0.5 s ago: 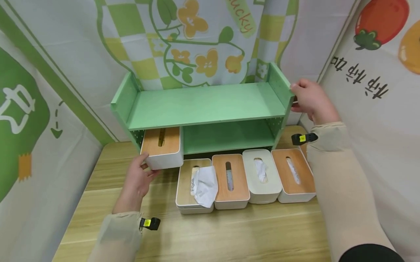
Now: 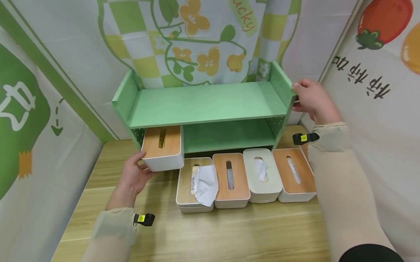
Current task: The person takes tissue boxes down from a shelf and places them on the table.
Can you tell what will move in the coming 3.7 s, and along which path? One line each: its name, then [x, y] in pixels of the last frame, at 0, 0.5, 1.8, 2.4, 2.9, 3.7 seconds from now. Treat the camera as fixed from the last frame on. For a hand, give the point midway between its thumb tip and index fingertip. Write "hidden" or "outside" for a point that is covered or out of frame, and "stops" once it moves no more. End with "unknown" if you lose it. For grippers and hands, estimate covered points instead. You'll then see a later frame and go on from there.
white tissue box with wooden lid and yellow slot: [163, 146] [163, 148] [141, 176] [144, 186] [147, 187] hidden
left hand: [140, 149] [142, 152] [118, 183] [123, 193] [127, 193] unknown

